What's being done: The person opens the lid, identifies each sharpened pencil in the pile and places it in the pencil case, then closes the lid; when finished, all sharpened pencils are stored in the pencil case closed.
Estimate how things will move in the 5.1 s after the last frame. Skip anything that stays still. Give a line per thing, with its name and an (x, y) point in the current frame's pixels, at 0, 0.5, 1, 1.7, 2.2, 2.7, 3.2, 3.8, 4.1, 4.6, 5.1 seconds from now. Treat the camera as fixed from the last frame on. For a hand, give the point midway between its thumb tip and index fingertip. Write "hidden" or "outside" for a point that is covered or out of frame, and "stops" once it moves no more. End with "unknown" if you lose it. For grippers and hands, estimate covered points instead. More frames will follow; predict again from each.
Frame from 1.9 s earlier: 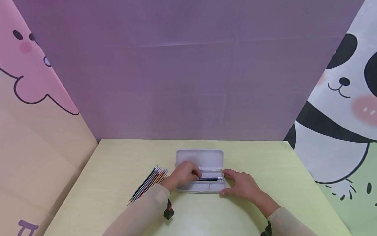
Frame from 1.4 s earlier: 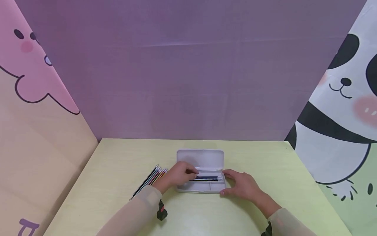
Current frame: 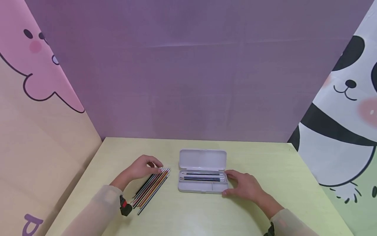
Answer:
black pencil: (146, 182) (146, 182) (146, 182) (144, 179) (144, 178) (144, 174) (163, 165) (196, 170) (202, 175) stops
left hand: (170, 167) (158, 175) (158, 177) (158, 176) (157, 174) (155, 170) (175, 162) (205, 168) (210, 174) stops

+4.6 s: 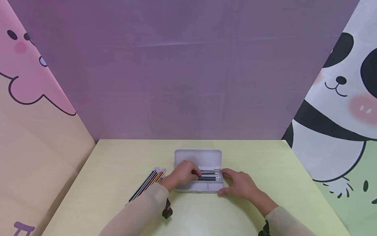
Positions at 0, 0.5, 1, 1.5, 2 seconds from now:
left hand: (206, 175) (204, 173) (202, 175) (201, 175) (184, 168)

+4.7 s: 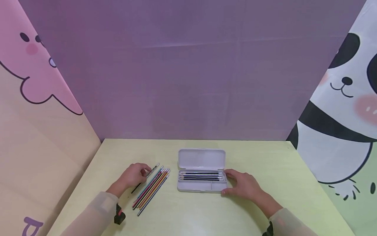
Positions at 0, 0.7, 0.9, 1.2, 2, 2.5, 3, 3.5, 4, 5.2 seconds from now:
dark patterned pencil: (144, 180) (160, 168) (173, 166) (189, 165) (201, 177) stops
left hand: (157, 173) (173, 164) (184, 163) (199, 164) (211, 175) (210, 175) (208, 176) (194, 165) (168, 165) (160, 177)

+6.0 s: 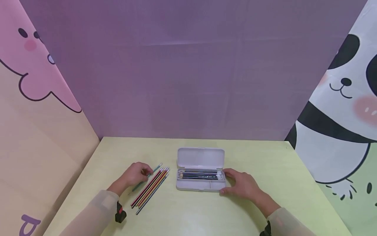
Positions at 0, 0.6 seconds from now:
teal pencil: (147, 178) (151, 169)
left hand: (159, 174) (164, 165)

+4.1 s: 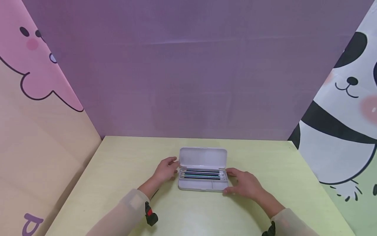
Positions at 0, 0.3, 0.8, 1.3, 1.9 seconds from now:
white pencil case with hinged lid: (203, 163) (203, 162) (203, 163) (203, 166) (204, 175)
left hand: (186, 158) (188, 156) (187, 153) (190, 156) (189, 170)

